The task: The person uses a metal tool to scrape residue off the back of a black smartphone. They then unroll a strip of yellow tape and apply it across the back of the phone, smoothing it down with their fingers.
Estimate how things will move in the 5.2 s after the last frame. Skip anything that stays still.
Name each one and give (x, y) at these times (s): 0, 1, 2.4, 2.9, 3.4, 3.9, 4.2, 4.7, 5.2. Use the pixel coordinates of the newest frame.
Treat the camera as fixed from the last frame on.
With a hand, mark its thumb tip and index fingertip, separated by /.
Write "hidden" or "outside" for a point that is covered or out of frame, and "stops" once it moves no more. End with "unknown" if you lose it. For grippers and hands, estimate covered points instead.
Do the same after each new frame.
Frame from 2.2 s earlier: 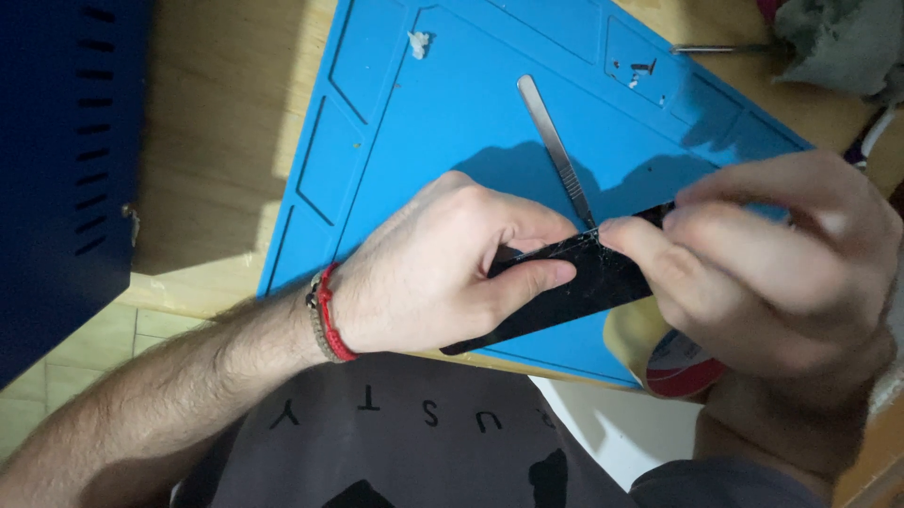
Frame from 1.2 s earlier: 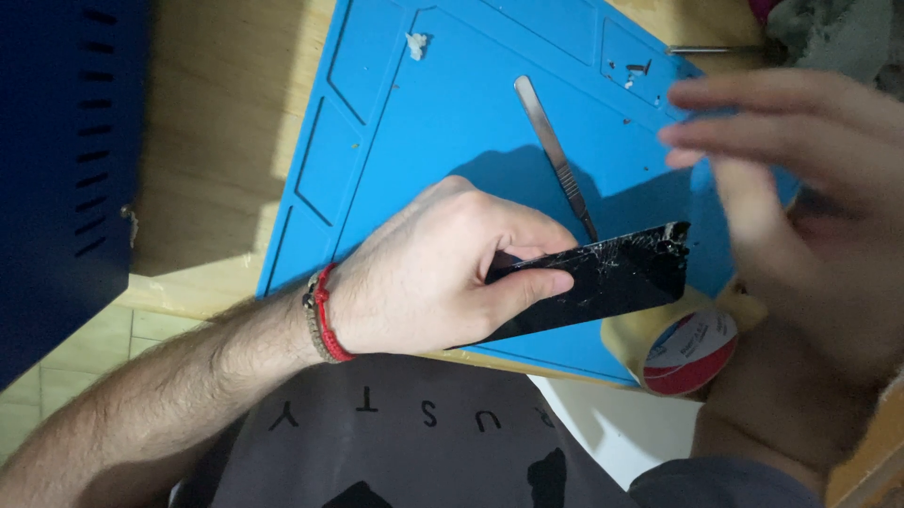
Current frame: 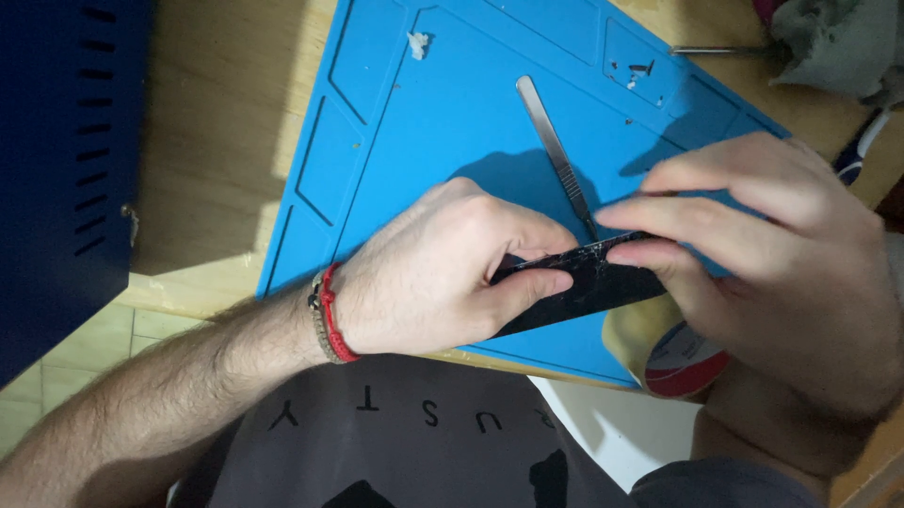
cracked black phone panel: (576, 286) (573, 285) (572, 284) (574, 288) (574, 284) (594, 272) (607, 251) (515, 193) (521, 196)
left hand: (573, 279)/(523, 297) (567, 276)/(517, 293) (570, 276)/(512, 292) (565, 279)/(501, 284) (571, 276)/(522, 291) (589, 266)/(585, 250) (565, 262)/(582, 156) (590, 257)/(591, 217) (592, 259)/(583, 240)
right hand: (622, 233)/(607, 235) (623, 227)/(613, 247) (616, 230)/(609, 237) (614, 227)/(620, 230) (719, 148)/(712, 134) (646, 256)/(644, 196) (672, 207)/(675, 190) (650, 177)/(672, 183) (720, 179)/(685, 207)

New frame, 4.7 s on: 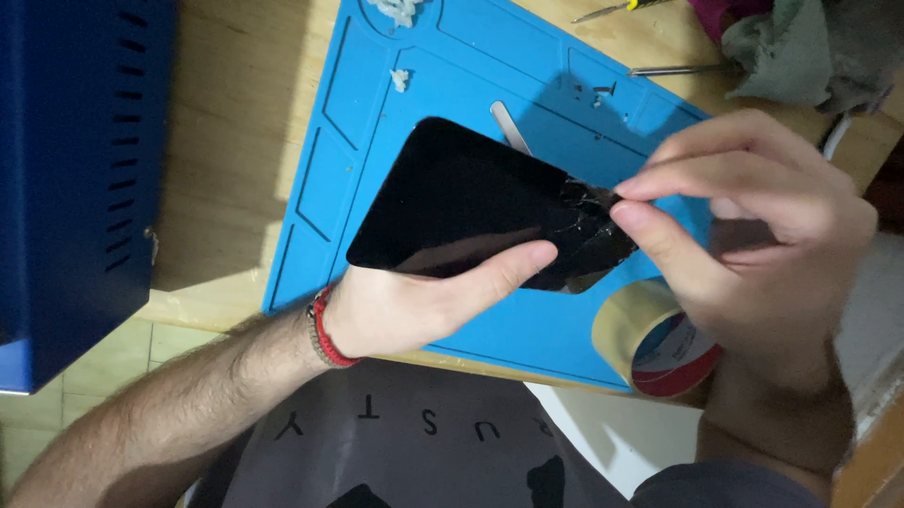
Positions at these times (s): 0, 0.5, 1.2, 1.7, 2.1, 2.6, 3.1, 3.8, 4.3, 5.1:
cracked black phone panel: (487, 205) (491, 207) (519, 213) (519, 217) (496, 222) (511, 270) (511, 292) (513, 239) (516, 224) (508, 203)
left hand: (554, 259)/(553, 223) (555, 260)/(548, 244) (523, 255)/(535, 225) (541, 258)/(514, 255) (548, 262)/(536, 273) (558, 283)/(598, 252) (558, 292)/(603, 263) (554, 286)/(538, 293) (559, 272)/(537, 265) (532, 240)/(544, 204)
right hand: (611, 186)/(630, 190) (667, 184)/(639, 211) (662, 124)/(655, 135) (679, 162)/(653, 167) (623, 211)/(646, 229) (624, 232)/(653, 258) (655, 230)/(651, 263) (706, 220)/(704, 210) (611, 231)/(614, 230) (670, 196)/(664, 179)

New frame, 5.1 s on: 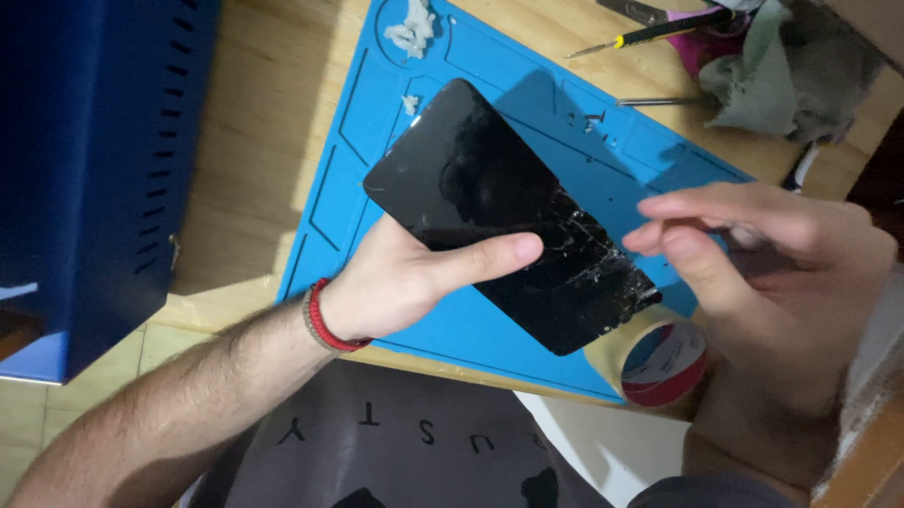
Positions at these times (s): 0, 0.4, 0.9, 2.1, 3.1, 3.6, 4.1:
cracked black phone panel: (508, 216) (595, 339) (527, 358) (495, 343) (526, 317) stops
roll of yellow tape: (647, 357) (647, 357) (647, 357) (649, 354) (724, 382) (559, 376) (550, 366)
left hand: (530, 250)/(541, 217) outside/(578, 331) (447, 387)/(533, 335) (467, 288)/(498, 243) (515, 372)/(575, 284) outside/(574, 310) (507, 436)/(537, 369)
right hand: (655, 211)/(649, 197) (691, 299)/(679, 287) (609, 276)/(610, 247) (695, 392)/(712, 387) (718, 432)/(732, 431) (552, 428)/(548, 410) (548, 445)/(559, 395)

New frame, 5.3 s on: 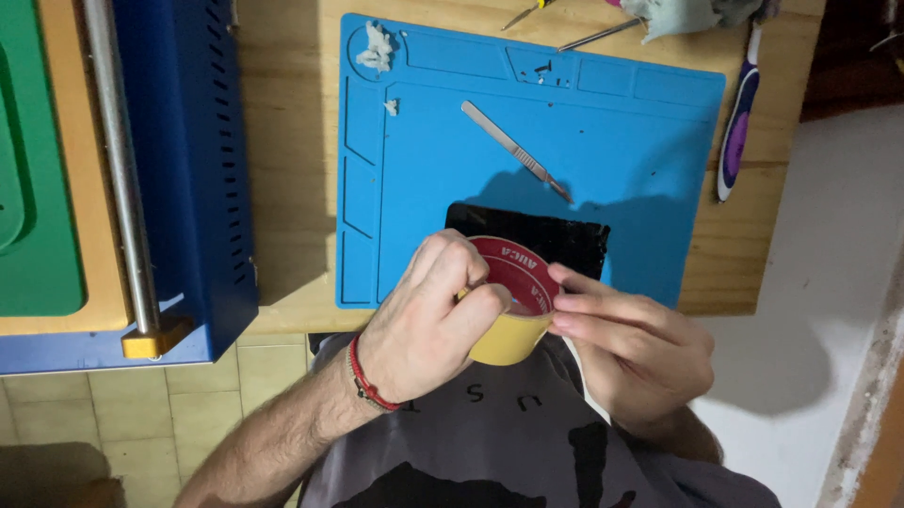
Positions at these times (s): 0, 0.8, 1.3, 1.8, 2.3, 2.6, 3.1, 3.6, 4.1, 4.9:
roll of yellow tape: (508, 299) (510, 296) (514, 325) (562, 305) (517, 287) (511, 292) (498, 287) (490, 281) stops
left hand: (484, 280)/(494, 300) (488, 282)/(503, 290) (504, 312)/(498, 299) (565, 394)/(562, 261) (520, 310)/(540, 263) (515, 296)/(535, 264) (505, 281)/(527, 251) (499, 273)/(523, 245) (500, 276)/(522, 248) (506, 273)/(525, 253)
right hand: (545, 313)/(563, 316) (572, 294)/(566, 296) (584, 303)/(574, 322) (626, 298)/(618, 299) (579, 336)/(587, 309) (547, 324)/(561, 315) (548, 310)/(548, 312) (547, 311)/(548, 309) (547, 309)/(551, 291) (554, 299)/(557, 296)

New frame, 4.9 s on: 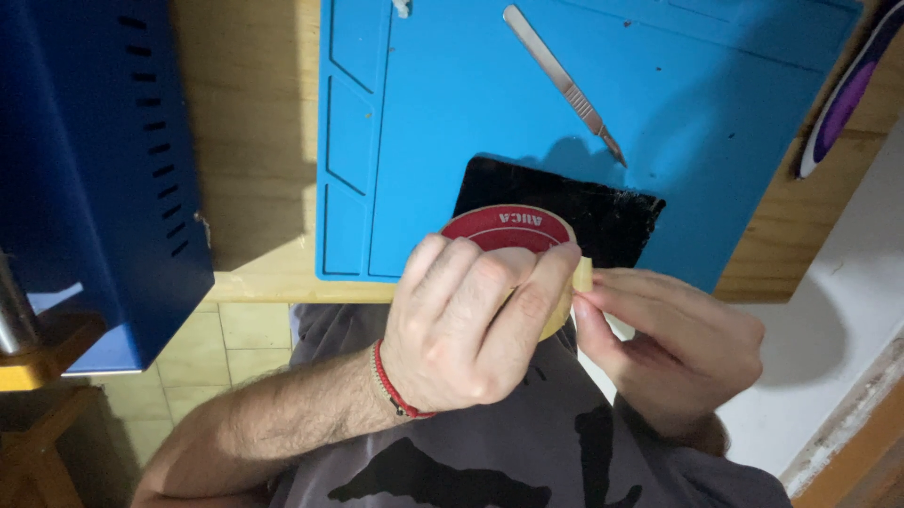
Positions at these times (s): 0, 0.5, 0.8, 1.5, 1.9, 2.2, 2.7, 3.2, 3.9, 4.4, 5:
left hand: (547, 274)/(572, 244) (562, 266)/(574, 241) (564, 267)/(576, 244) (559, 271)/(568, 245) (550, 275)/(574, 251) (558, 273)/(571, 253) (536, 281)/(575, 256) (545, 279)/(567, 254) (544, 281)/(567, 255) (547, 284)/(567, 249) (531, 286)/(581, 268)
right hand: (584, 287)/(591, 288) (565, 316)/(591, 285) (580, 293)/(595, 282) (575, 296)/(589, 287) (563, 309)/(589, 286) (575, 302)/(592, 288) (568, 321)/(597, 293) (577, 292)/(586, 296) (583, 296)/(594, 289) (569, 325)/(587, 306) (607, 327)/(586, 306)

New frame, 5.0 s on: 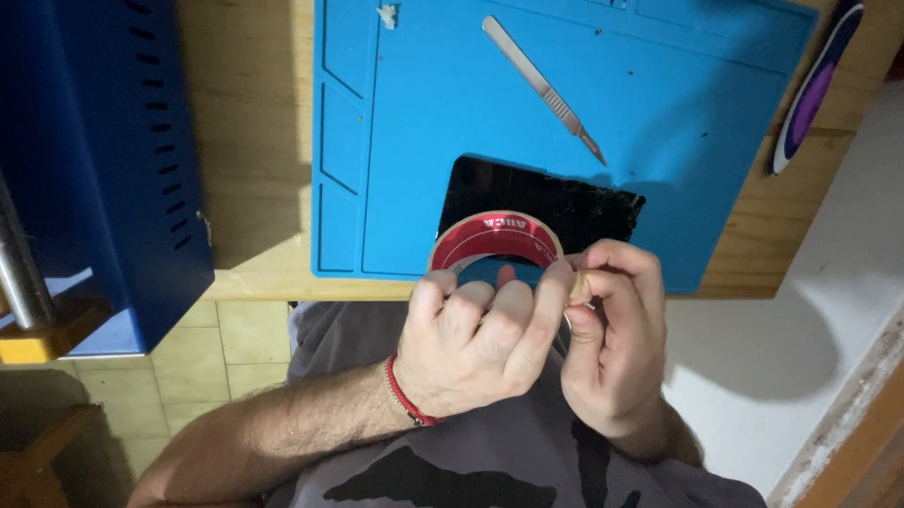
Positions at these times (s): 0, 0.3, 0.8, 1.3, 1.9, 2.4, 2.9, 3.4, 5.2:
roll of yellow tape: (497, 270) (493, 267) (515, 285) (582, 279) (567, 281) (563, 293) (624, 283) (728, 350) (838, 328)
left hand: (515, 275)/(562, 257) (550, 282)/(548, 252) (509, 295)/(532, 239) (573, 368)/(567, 239) (538, 281)/(555, 260) (508, 248)/(523, 245) (440, 168)/(443, 180) (334, 238)/(334, 245) (385, 219)/(385, 223)
right hand: (588, 313)/(572, 298) (604, 289)/(587, 289) (635, 304)/(640, 232) (570, 352)/(589, 329) (526, 340)/(556, 322) (530, 347)/(576, 338) (584, 326)/(636, 317) (699, 395)/(739, 378) (797, 345)/(825, 294)

